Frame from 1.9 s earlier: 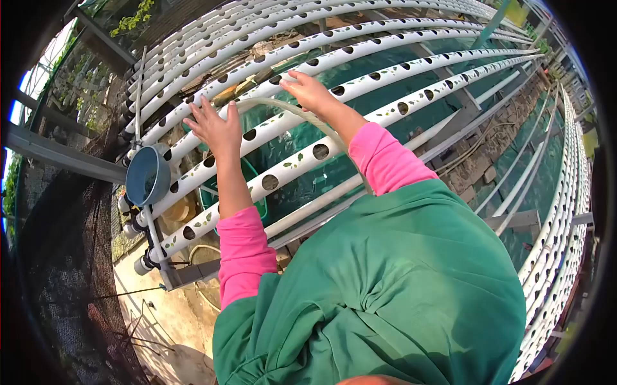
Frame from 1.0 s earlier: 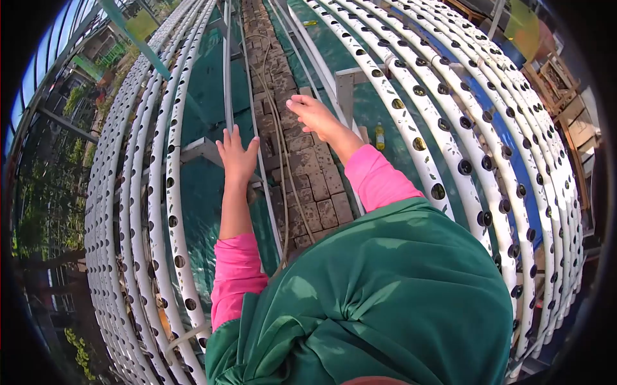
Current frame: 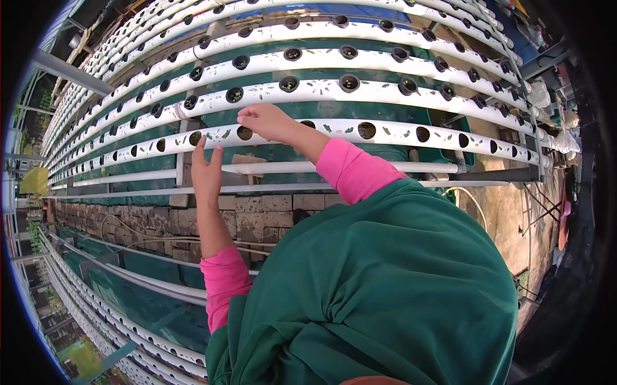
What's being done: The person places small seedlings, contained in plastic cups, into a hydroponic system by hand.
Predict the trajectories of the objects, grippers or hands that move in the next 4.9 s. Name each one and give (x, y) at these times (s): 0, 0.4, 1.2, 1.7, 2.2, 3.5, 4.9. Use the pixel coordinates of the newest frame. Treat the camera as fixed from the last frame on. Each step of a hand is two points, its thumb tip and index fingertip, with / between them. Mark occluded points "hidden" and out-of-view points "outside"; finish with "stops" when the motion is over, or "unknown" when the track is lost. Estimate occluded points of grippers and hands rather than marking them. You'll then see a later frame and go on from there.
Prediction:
black seedling cup: (479, 101) (479, 101) (479, 101) (479, 101) (479, 101) hidden (504, 111)
black seedling cup: (408, 86) (408, 86) (442, 92) (451, 87) (454, 87) (442, 92) (442, 92)
black seedling cup: (349, 83) (349, 83) (399, 86) (394, 76) (400, 76) (414, 88) (414, 88)
left hand: (218, 146)/(205, 136) (331, 104)/(314, 88) (411, 97)/(397, 72) (411, 81)/(399, 73) (413, 85)/(406, 69) (491, 99)/(487, 81) (509, 120)/(505, 106)
right hand: (239, 120)/(242, 119) (386, 83)/(378, 79) (446, 101)/(450, 86) (455, 91)/(457, 86) (457, 92)/(461, 85) (501, 107)/(499, 94) (518, 103)/(521, 92)

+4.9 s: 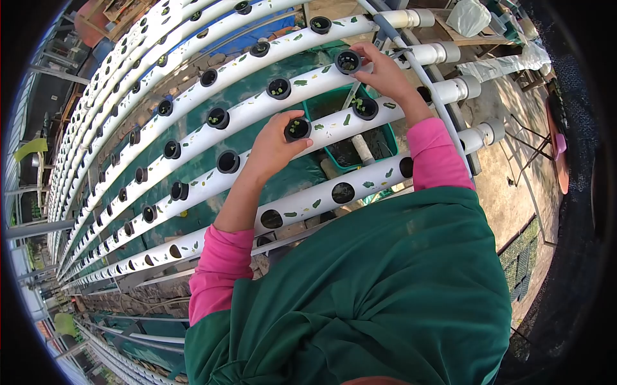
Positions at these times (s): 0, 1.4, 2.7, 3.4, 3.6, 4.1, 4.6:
black seedling cup: (348, 63) (260, 99) (149, 167) (158, 163) (166, 169) (166, 177) (169, 173)
left hand: (309, 142)/(300, 116) (275, 120)/(270, 103) (156, 167)/(162, 162) (165, 175)/(163, 163) (178, 182)/(165, 160) (178, 181)/(161, 162) (177, 186)/(163, 157)
right hand: (352, 75)/(351, 50) (260, 112)/(269, 84) (170, 181)/(170, 180) (185, 171)/(185, 167) (187, 168)/(184, 158) (187, 171)/(181, 165) (187, 171)/(183, 166)

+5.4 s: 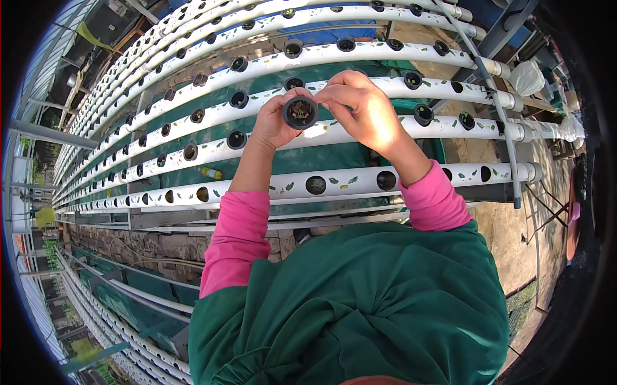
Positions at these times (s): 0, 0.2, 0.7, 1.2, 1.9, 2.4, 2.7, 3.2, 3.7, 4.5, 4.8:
black seedling cup: (423, 115) (423, 115) (423, 115) (423, 115) (425, 114) (423, 112) (422, 109) (420, 98) (427, 114) stops
black seedling cup: (300, 112) (312, 104) (455, 65) (463, 80) (458, 84) stops
left hand: (287, 94)/(306, 93) (293, 91)/(310, 90) (362, 80)/(368, 85) (411, 94)/(409, 89) (431, 124)/(420, 105) (427, 126)/(422, 106) (429, 121)/(421, 104) (427, 112)/(421, 91) (425, 128)/(427, 104) (422, 132)/(421, 104) (412, 122)/(404, 89)
right hand: (335, 104)/(322, 97) (336, 119)/(315, 81) (447, 71)/(457, 56) (459, 85)/(464, 74) (473, 119)/(471, 101) (474, 127)/(471, 114) (467, 127)/(468, 108) (436, 118)/(430, 105) (427, 89)/(423, 72) (414, 90)/(407, 68) (395, 82)/(386, 60)

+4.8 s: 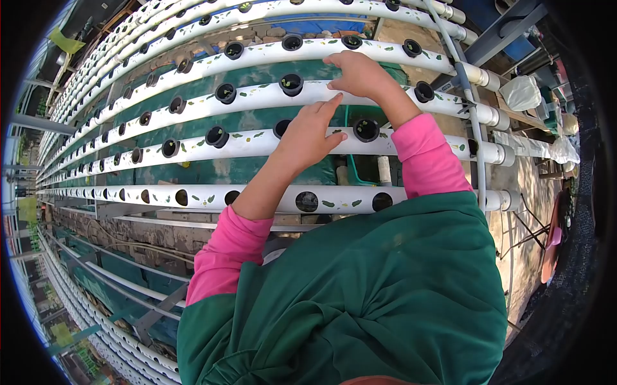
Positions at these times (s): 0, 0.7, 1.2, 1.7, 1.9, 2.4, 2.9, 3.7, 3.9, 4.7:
black seedling cup: (282, 129) (285, 128) (284, 128) (275, 114) (269, 110) (285, 130) stops
left hand: (343, 138)/(338, 97) (294, 141)/(286, 115) (289, 145)/(285, 113) (281, 126)/(274, 103) (273, 117)/(267, 97) (281, 148)/(278, 118) (225, 149)/(206, 125) (220, 150)/(211, 129) (220, 151)/(211, 128) (181, 156)/(164, 135)
right hand: (335, 88)/(329, 61) (306, 94)/(287, 74) (300, 90)/(288, 66) (301, 93)/(293, 60) (305, 96)/(301, 63) (269, 107)/(263, 80) (232, 102)/(231, 79) (222, 102)/(217, 77) (224, 102)/(224, 76) (180, 114)/(180, 94)

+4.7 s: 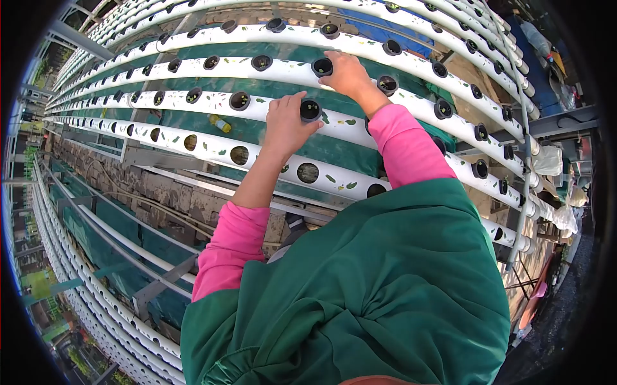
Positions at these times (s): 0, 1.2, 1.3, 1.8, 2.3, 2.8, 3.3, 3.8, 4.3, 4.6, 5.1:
black seedling cup: (239, 101) (239, 101) (239, 101) (239, 101) (239, 101) (243, 96) (234, 74) (230, 85) (240, 98) stops
left hand: (318, 125)/(304, 94) (306, 128)/(300, 96) (306, 127)/(299, 94) (295, 124)/(297, 91) (184, 95)/(187, 76) (193, 105)/(198, 80) (189, 107)/(195, 84) stops
right hand: (323, 79)/(327, 57) (317, 77)/(328, 54) (318, 77)/(328, 51) (291, 64)/(298, 40) (230, 96)/(248, 82) (234, 105)/(247, 85) (226, 83)/(235, 59) (224, 97)/(220, 71) (230, 99)/(238, 79) (261, 40)/(272, 24) (280, 35)/(285, 18)

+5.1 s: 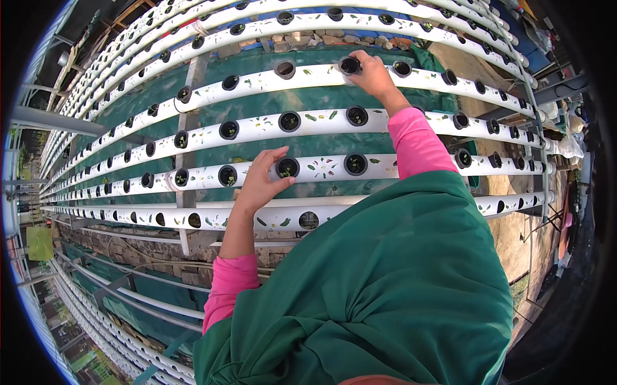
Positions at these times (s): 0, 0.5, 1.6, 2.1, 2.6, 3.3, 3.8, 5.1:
black seedling cup: (351, 65) (358, 54) (346, 64) (346, 64) (346, 64) (346, 64) hidden hidden
left hand: (292, 181)/(287, 149) (293, 179)/(287, 148) (290, 181)/(286, 149) (288, 181)/(284, 149) (287, 177)/(281, 146) (227, 170)/(226, 146) (133, 180)/(131, 171) (123, 155)/(130, 145)
right hand: (353, 77)/(353, 57) (355, 60)/(362, 47) (293, 84)/(281, 62) (288, 81)/(286, 57) (273, 130)/(265, 114) (222, 131)/(220, 115) (159, 146)/(161, 139) (125, 155)/(125, 151)

